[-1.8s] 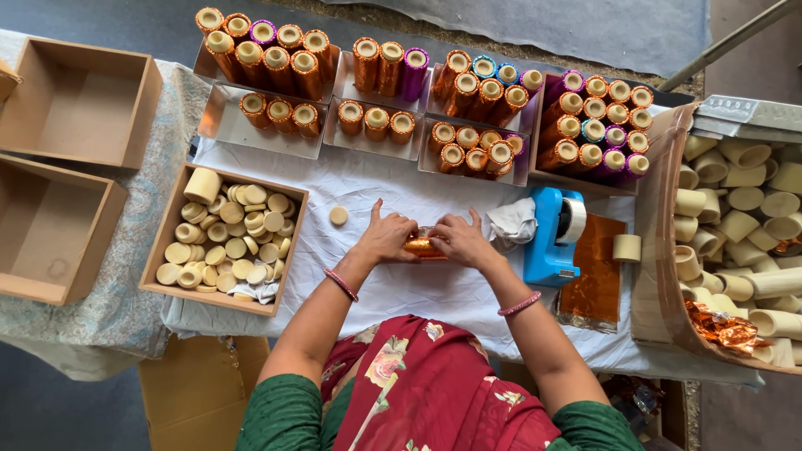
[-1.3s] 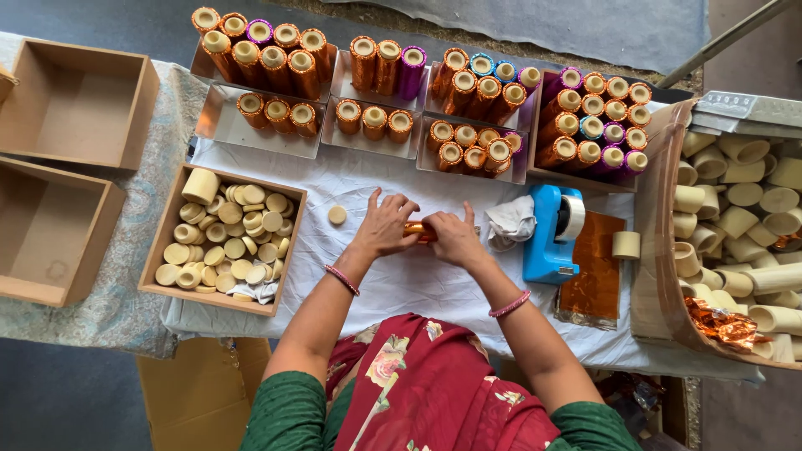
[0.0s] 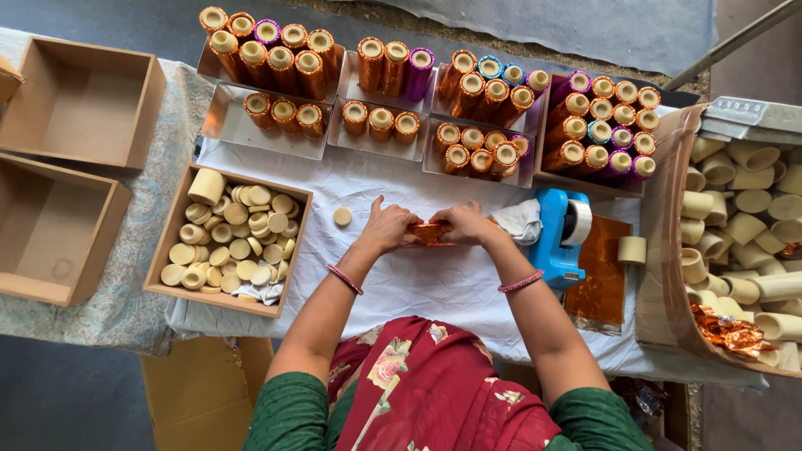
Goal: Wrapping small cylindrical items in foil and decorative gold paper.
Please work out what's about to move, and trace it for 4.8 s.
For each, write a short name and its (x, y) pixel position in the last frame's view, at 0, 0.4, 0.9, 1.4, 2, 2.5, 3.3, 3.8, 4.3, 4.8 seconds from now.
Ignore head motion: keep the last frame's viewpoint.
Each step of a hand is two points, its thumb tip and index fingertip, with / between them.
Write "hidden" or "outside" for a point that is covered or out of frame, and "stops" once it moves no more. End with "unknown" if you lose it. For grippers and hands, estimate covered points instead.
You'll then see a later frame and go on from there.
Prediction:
orange foil-wrapped cylinder: (430, 233) (427, 230) (443, 227) (447, 228) (447, 227) (447, 225) (449, 227) (442, 226) stops
left hand: (416, 243)/(418, 225) (417, 231)/(418, 222) (417, 229)/(420, 228) (424, 241)/(426, 228) stops
right hand: (444, 239)/(433, 222) (438, 233)/(437, 222) (497, 246)/(497, 236) (572, 261)/(569, 261) (583, 266)/(582, 259) (582, 277)/(595, 277) (571, 278)/(582, 283) (529, 282)/(543, 283) (442, 257)/(449, 236) (435, 249)/(446, 225)

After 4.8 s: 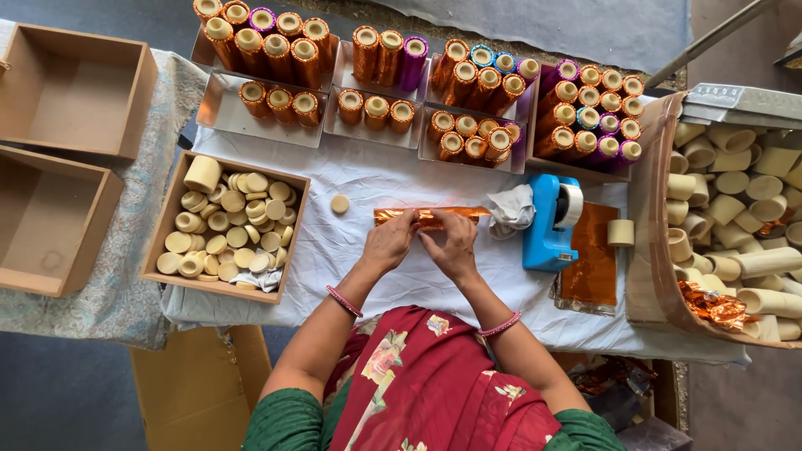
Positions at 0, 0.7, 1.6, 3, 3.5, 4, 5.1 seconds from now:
orange foil-wrapped cylinder: (429, 217) (426, 217) (428, 215) (428, 210) (427, 206) (427, 206) (408, 205)
left hand: (415, 226)/(412, 218) (415, 227)/(414, 221) (412, 223)/(411, 216) (412, 225)/(414, 218) (414, 224)/(415, 217) (414, 223)/(414, 218) (413, 225)/(349, 189)
right hand: (423, 236)/(435, 214) (425, 229)/(424, 227) (422, 238)/(421, 236) (439, 211)/(441, 209) (433, 213)/(434, 214) (426, 212)/(430, 214) (410, 229)/(431, 191)

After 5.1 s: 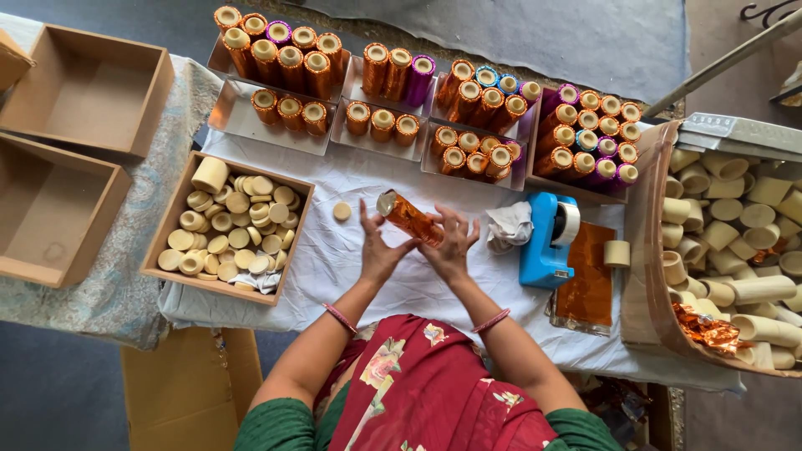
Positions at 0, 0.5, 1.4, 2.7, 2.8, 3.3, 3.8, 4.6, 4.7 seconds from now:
orange foil-wrapped cylinder: (411, 219) (427, 230) (428, 225) (427, 229) (427, 229) (421, 222) (422, 220) (422, 222) (416, 226)
left hand: (415, 238)/(354, 202) (429, 238)/(399, 193) (436, 232)/(406, 184) (423, 215)/(398, 178) (423, 213)/(394, 178) (437, 246)/(384, 191) (426, 235)/(385, 190) (433, 238)/(388, 188) (431, 235)/(394, 187)
right hand: (412, 243)/(434, 207) (429, 251)/(434, 223) (438, 205)/(438, 205) (472, 208)/(476, 211) (462, 224)/(468, 224) (449, 245)/(459, 232) (427, 226)/(435, 206) (416, 251)/(431, 226) (418, 237)/(419, 225)

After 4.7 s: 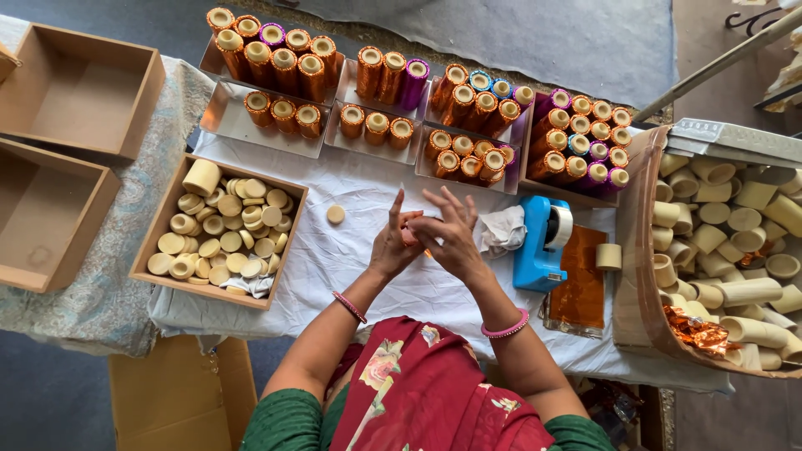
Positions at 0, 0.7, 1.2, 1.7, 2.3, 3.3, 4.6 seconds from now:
left hand: (429, 239)/(394, 190) (429, 235)/(397, 186) (427, 232)/(399, 186) (419, 223)/(393, 187) (418, 224)/(401, 187) (423, 239)/(412, 195) (423, 243)/(426, 211)
right hand: (416, 240)/(418, 229) (432, 239)/(447, 203) (429, 221)/(441, 207) (427, 223)/(433, 222) (428, 223)/(428, 218) (426, 226)/(422, 214) (431, 250)/(429, 237)

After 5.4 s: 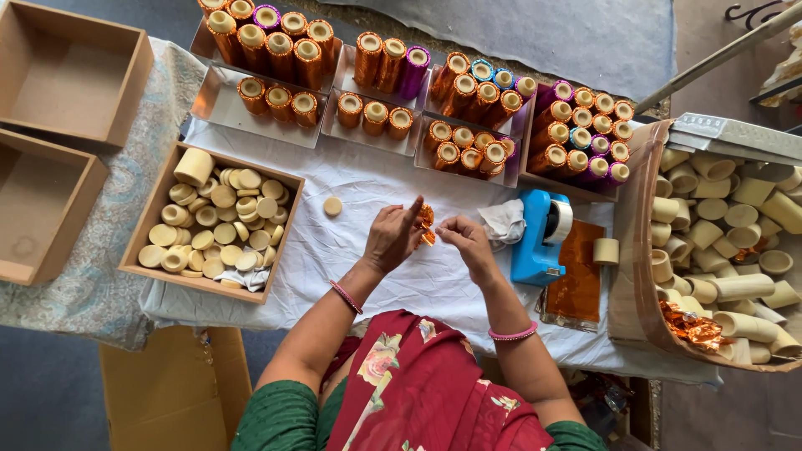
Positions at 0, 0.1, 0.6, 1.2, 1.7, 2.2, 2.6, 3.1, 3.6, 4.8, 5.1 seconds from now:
orange foil-wrapped cylinder: (425, 223) (427, 224) (426, 224) (425, 222) (423, 227) (423, 228) (422, 227) (426, 229) (425, 230) (421, 222) (447, 215)
left hand: (424, 230)/(415, 192) (426, 231)/(421, 196) (426, 232)/(430, 201) (429, 230)/(434, 210) (423, 239)/(419, 195) (423, 242)/(421, 196) (422, 242)/(419, 196) (422, 244)/(420, 225) (422, 245)/(419, 227) (424, 236)/(417, 199) (426, 227)/(392, 183)
right hand: (440, 232)/(438, 231) (440, 229)/(436, 233) (431, 226)/(436, 235) (442, 233)/(439, 226) (430, 219)/(437, 204) (430, 217)/(432, 209) (440, 215)/(433, 218) (434, 222)/(432, 212) (432, 221)/(431, 215) (455, 217)/(443, 210) (433, 244)/(425, 256)

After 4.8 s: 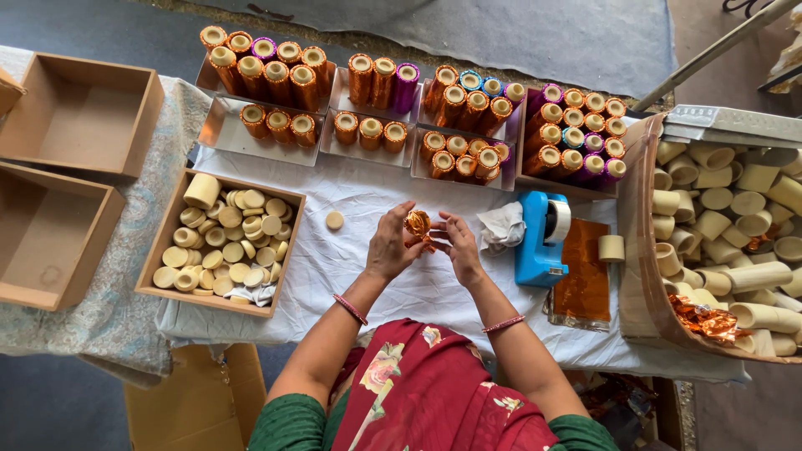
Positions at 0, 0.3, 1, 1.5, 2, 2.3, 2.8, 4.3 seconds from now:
orange foil-wrapped cylinder: (417, 225) (443, 217) (419, 239) (416, 243) (418, 238) (418, 241) (418, 228) (411, 235)
left hand: (422, 239)/(411, 203) (423, 230)/(387, 189) (419, 251)/(413, 219) (424, 258)/(423, 225) (428, 257)/(415, 225) (424, 255)/(414, 227) (425, 253)/(409, 221) (422, 250)/(403, 221)
right hand: (452, 219)/(440, 213) (434, 248)/(427, 260) (412, 263)/(427, 239) (419, 262)/(426, 249) (427, 253)/(433, 252) (431, 248)/(433, 247) (438, 240)/(445, 240) (414, 251)/(416, 239)

